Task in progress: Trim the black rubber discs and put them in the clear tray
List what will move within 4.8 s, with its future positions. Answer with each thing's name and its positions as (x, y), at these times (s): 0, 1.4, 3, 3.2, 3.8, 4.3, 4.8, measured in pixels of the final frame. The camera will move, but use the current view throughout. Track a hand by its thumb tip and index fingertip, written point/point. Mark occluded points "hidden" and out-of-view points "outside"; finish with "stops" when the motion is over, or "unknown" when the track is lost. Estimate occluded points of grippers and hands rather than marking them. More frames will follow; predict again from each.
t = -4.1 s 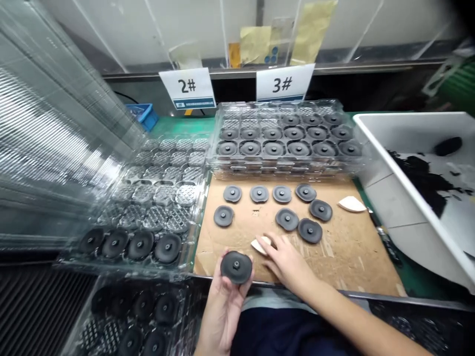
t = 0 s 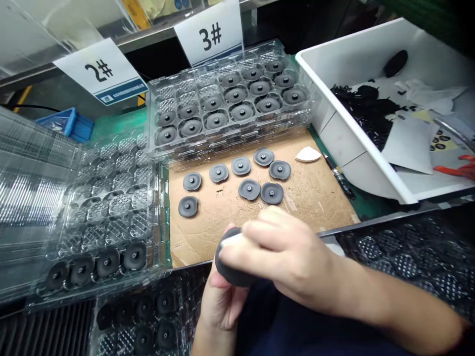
black rubber disc: (236, 258) hidden hidden (233, 277) (213, 272) (238, 258) (249, 257)
cream wedge-shaped sponge: (233, 241) hidden hidden (211, 234) (222, 233) stops
right hand: (244, 256)/(228, 263) (223, 253)/(206, 258) (216, 282)/(208, 284) (219, 237)/(201, 238) (239, 233)/(227, 236) (260, 243)/(253, 240) (259, 261)/(258, 246)

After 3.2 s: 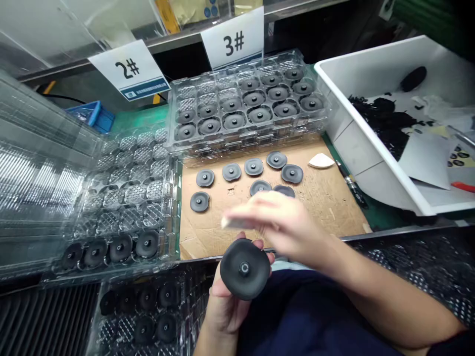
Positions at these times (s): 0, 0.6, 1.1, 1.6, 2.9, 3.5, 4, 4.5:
black rubber disc: (245, 269) (227, 262) (251, 251) (261, 252) (227, 86) (227, 90) stops
black rubber disc: hidden hidden hidden hidden hidden hidden outside (472, 78)
left hand: (221, 279)/(241, 239) (195, 261)/(224, 235) (263, 268)/(204, 236) (268, 274)/(257, 235) (224, 66)/(222, 76) unknown
right hand: (243, 224)/(224, 225) (251, 229)/(239, 231) (274, 239)/(267, 236) (276, 254)/(272, 241) unknown

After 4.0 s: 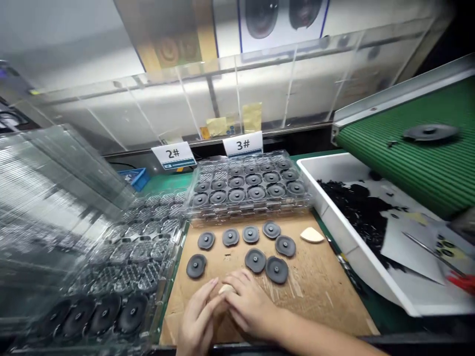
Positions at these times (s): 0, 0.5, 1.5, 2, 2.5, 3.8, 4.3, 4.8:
black rubber disc: (430, 133) (373, 206) (261, 353) (180, 326) (191, 322) (237, 344) (231, 345) (225, 346)
cream wedge-shaped sponge: (226, 289) (227, 291) (227, 291) (220, 296) (205, 290) (258, 280) (247, 295) (234, 313)
left hand: (208, 309)/(223, 296) (213, 299)/(215, 293) outside/(256, 332) (175, 343)/(186, 308) (176, 336)/(195, 303) (221, 348)/(242, 310) unknown
right hand: (229, 303)/(221, 298) (373, 145)/(384, 125) (253, 333)/(234, 328) (222, 302)/(217, 293) (201, 301)/(197, 289) (256, 286)/(248, 275) (238, 342)/(215, 337) (242, 312)/(224, 316)

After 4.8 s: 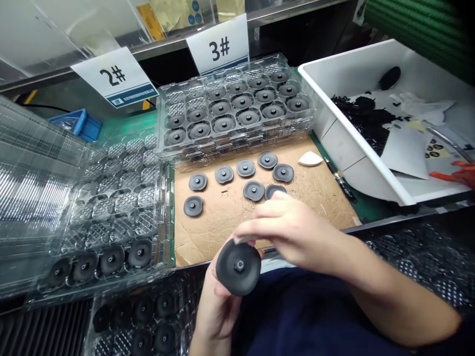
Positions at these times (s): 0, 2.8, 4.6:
black rubber disc: (239, 266) (232, 260) (252, 269)
cream wedge-shaped sponge: (243, 237) hidden (230, 242)
left hand: (228, 280)/(234, 240) (218, 278)/(222, 240) (235, 282)/(255, 241)
right hand: (252, 235)/(231, 242) (233, 240)/(213, 246) (244, 243)/(220, 248)

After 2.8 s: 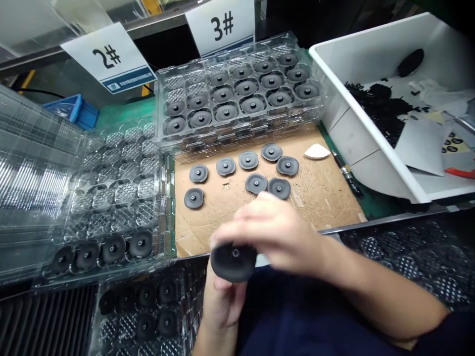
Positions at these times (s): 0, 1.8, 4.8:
black rubber disc: (235, 256) (256, 267) (214, 262)
left hand: (220, 276)/(224, 235) (237, 281)/(259, 238) (199, 275)/(213, 236)
right hand: (237, 237)/(216, 243) (249, 242)/(222, 246) (207, 240)/(191, 243)

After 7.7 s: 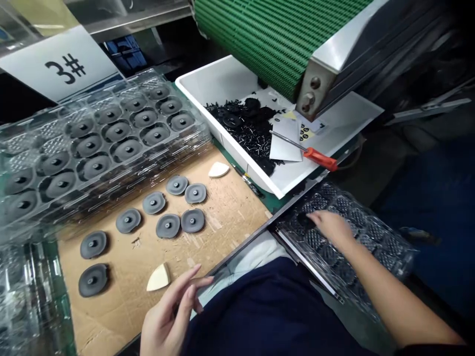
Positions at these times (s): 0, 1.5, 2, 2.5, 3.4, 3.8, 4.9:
black rubber disc: (306, 220) (295, 228) (295, 228) (295, 228) hidden hidden hidden
black rubber disc: hidden (234, 128) (222, 129) (200, 133) outside outside (121, 348)
cream wedge-shaped sponge: (158, 278) (158, 278) (158, 278) (158, 278) (161, 293) outside outside
right hand: (302, 217)/(303, 221) (229, 128)/(232, 122) (228, 126)/(223, 99) (197, 157)/(191, 111) (156, 295)/(151, 291) outside outside

